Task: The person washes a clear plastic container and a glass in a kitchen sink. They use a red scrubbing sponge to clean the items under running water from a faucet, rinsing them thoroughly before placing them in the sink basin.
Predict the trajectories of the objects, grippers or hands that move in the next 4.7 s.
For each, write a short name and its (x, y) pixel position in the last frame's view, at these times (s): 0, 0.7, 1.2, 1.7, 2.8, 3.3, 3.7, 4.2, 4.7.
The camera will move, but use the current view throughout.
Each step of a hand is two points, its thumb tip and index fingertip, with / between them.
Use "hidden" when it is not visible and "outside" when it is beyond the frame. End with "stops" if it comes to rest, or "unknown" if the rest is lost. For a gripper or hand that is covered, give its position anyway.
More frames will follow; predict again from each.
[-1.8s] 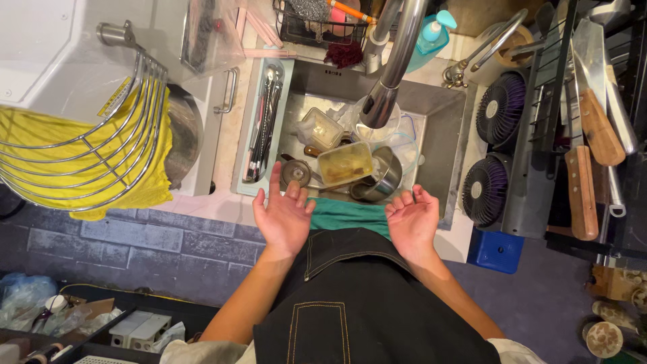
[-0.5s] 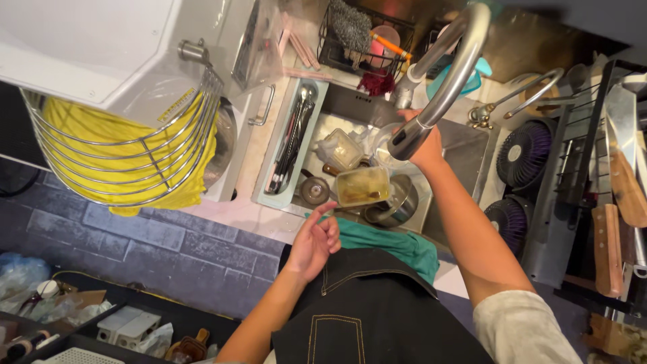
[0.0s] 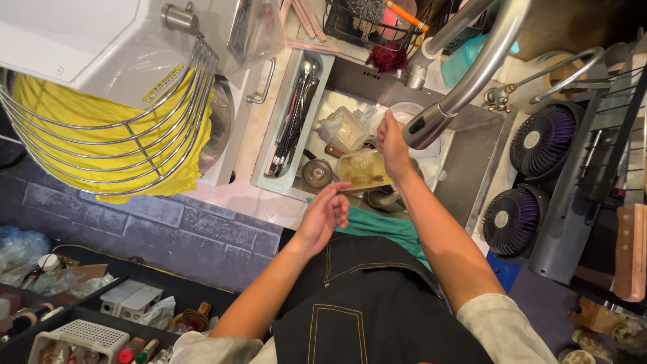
small clear plastic container: (344, 129) (343, 130) (353, 134) (363, 110) (366, 166) (369, 154) (349, 138) (349, 133) (356, 155)
steel pull-out faucet spray head: (426, 126) (426, 126) (429, 126) (431, 120) (400, 141) (401, 139) (405, 129) (399, 123) (400, 132)
left hand: (332, 190)/(348, 186) (335, 140)/(327, 135) (339, 134)/(355, 121) (363, 134)/(345, 105) (346, 155)/(381, 168) (344, 150)/(367, 150) (339, 142)/(339, 137) (352, 159)/(327, 120) (364, 181)/(341, 140)
right hand: (386, 112)/(386, 133) (382, 122)/(376, 134) (437, 107)/(425, 103) (409, 120)/(440, 104) (374, 152)/(396, 130) (379, 149)/(402, 127) (384, 137)/(403, 117) (378, 133)/(402, 113) (376, 142)/(402, 120)

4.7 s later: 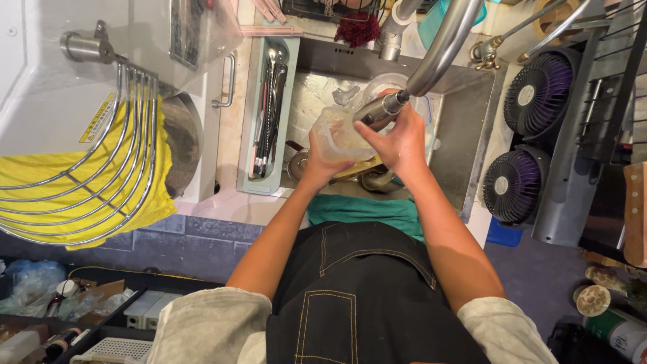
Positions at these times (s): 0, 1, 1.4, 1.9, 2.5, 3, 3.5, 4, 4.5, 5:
small clear plastic container: (341, 138) (347, 135) (350, 139) (355, 141) (353, 138) (356, 139) (356, 139) (355, 138) (352, 135) (333, 102)
steel pull-out faucet spray head: (380, 111) (383, 106) (385, 110) (391, 113) (392, 112) (394, 116) (395, 118) (394, 116) (387, 110) (387, 105)
left hand: (354, 163)/(325, 122) (359, 163)/(326, 125) (342, 155)/(346, 139) (331, 142)/(356, 140) (326, 139)/(356, 141) (327, 138)/(357, 137) (329, 136)/(361, 138) (330, 135)/(361, 134) (329, 135)/(352, 131) (340, 127)/(307, 90)
right hand: (358, 124)/(382, 96) (365, 119)/(387, 91) (367, 122)/(391, 91) (370, 127)/(394, 101) (372, 125)/(395, 101) (370, 137)/(387, 112) (372, 141)/(386, 114) (372, 138)/(386, 112) (367, 127)/(391, 95) (371, 118)/(397, 88)

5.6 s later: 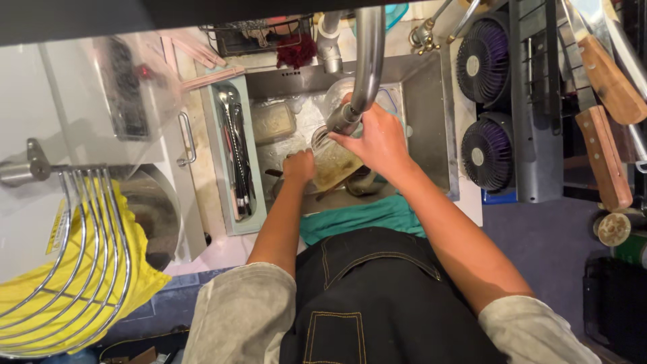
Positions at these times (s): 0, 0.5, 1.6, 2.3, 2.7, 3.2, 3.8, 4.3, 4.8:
yellow-stained rectangular plastic container: (333, 165) (319, 161) (316, 137) (334, 163) (324, 166) (301, 160) (280, 117) (276, 111) (276, 111)
left hand: (309, 160)/(307, 153) (287, 156)/(290, 151) (303, 146)/(301, 145) (308, 177)/(306, 179) (304, 175)/(299, 172) (294, 158)/(290, 154) (278, 139)/(278, 143) (286, 145)/(282, 141) (324, 161)/(336, 154)
right hand: (330, 135)/(347, 99) (332, 135)/(348, 99) (336, 136)/(351, 103) (332, 136)/(346, 100) (332, 139)/(344, 101) (338, 139)/(351, 106) (340, 134)/(352, 96) (335, 133)/(349, 94) (341, 138)/(335, 138)

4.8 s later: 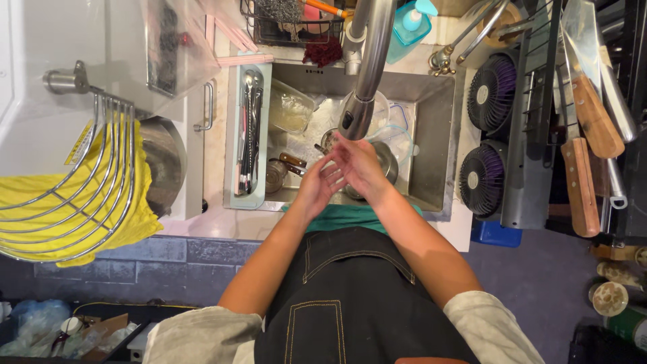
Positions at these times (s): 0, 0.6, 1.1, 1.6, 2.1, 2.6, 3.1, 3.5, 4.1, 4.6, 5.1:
dark red scrubbing sponge: (322, 52) (316, 49) (305, 106) (352, 152) (346, 154) (354, 158) (417, 96) (422, 81) (429, 58) (409, 78) (384, 101)
left hand: (324, 158)/(337, 155) (306, 182)/(321, 173) (283, 177)/(290, 165) (316, 132)/(342, 127) (327, 134)/(346, 131) (336, 136)/(363, 136) (420, 92)/(410, 68) (429, 46)/(424, 33) (423, 30)/(415, 28) (433, 34)/(428, 29) (332, 90)/(337, 78)
right hand: (344, 139)/(338, 138) (317, 89)/(313, 59) (344, 102)/(335, 102) (378, 139)/(378, 130) (380, 129)/(363, 125) (385, 56)/(363, 62) (423, 86)/(405, 84) (432, 41)/(431, 36) (429, 47)/(428, 45) (433, 39)/(429, 34) (384, 98)/(377, 93)

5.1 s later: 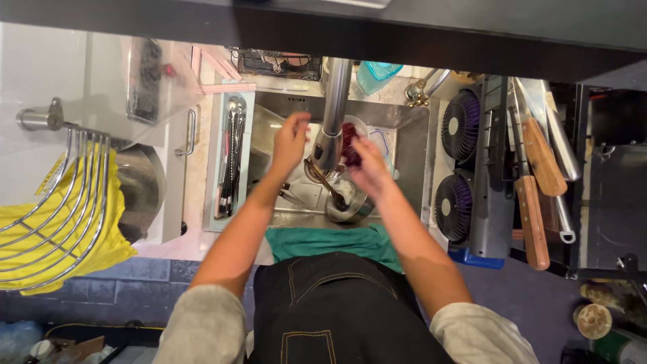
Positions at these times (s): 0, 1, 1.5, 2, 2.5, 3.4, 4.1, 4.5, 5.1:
dark red scrubbing sponge: (350, 145) (324, 180) (323, 179) (311, 181) (307, 194) (325, 207) (361, 205) (356, 197) (359, 195)
left hand: (305, 128)/(310, 117) (335, 111)/(333, 109) (335, 93)/(335, 92) (286, 153)/(319, 147) (297, 178)/(309, 171) (326, 179)/(334, 171) (362, 201)/(365, 187) (345, 178)/(350, 166) (357, 186)/(356, 172)
right hand: (354, 138)/(347, 133) (331, 166)/(322, 160) (332, 172)/(325, 161) (328, 187)/(318, 171) (321, 196)/(315, 178) (334, 196)/(329, 180) (362, 177)/(350, 179) (348, 197)/(335, 195) (355, 190)/(340, 184)

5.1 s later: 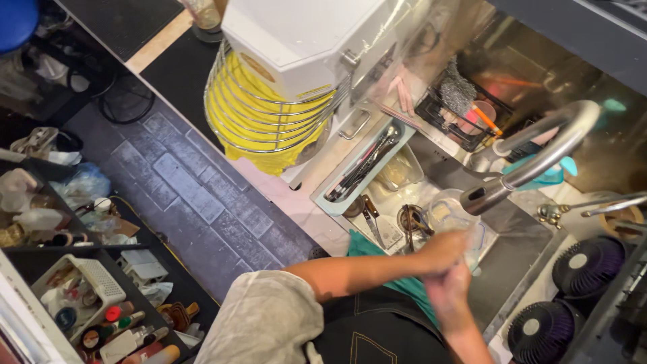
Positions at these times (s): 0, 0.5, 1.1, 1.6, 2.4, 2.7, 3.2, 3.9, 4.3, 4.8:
dark red scrubbing sponge: (459, 250) (462, 250) (463, 247) (438, 226) (434, 209) (422, 222) (433, 250) (416, 222) (410, 225) (440, 214)
round clear plastic tub: (452, 212) (452, 212) (452, 212) (452, 212) (440, 192) (412, 204) (423, 204) (433, 199) (440, 214) (423, 211)
left hand: (466, 240)/(469, 230) (454, 247)/(464, 238) (456, 256)/(468, 251) (444, 211)/(444, 222) (393, 227)/(393, 201) (409, 222)/(386, 193) (414, 219)/(429, 190) (424, 223)/(434, 190) (426, 218)/(429, 188) (416, 204)/(416, 179)
right hand: (462, 243)/(448, 229) (474, 230)/(471, 215) (481, 234)/(479, 217) (436, 227)/(449, 211) (428, 212)/(429, 212) (419, 224)/(420, 214) (444, 246)/(449, 237) (401, 225)/(408, 207) (403, 229)/(405, 220) (438, 216)/(443, 213)

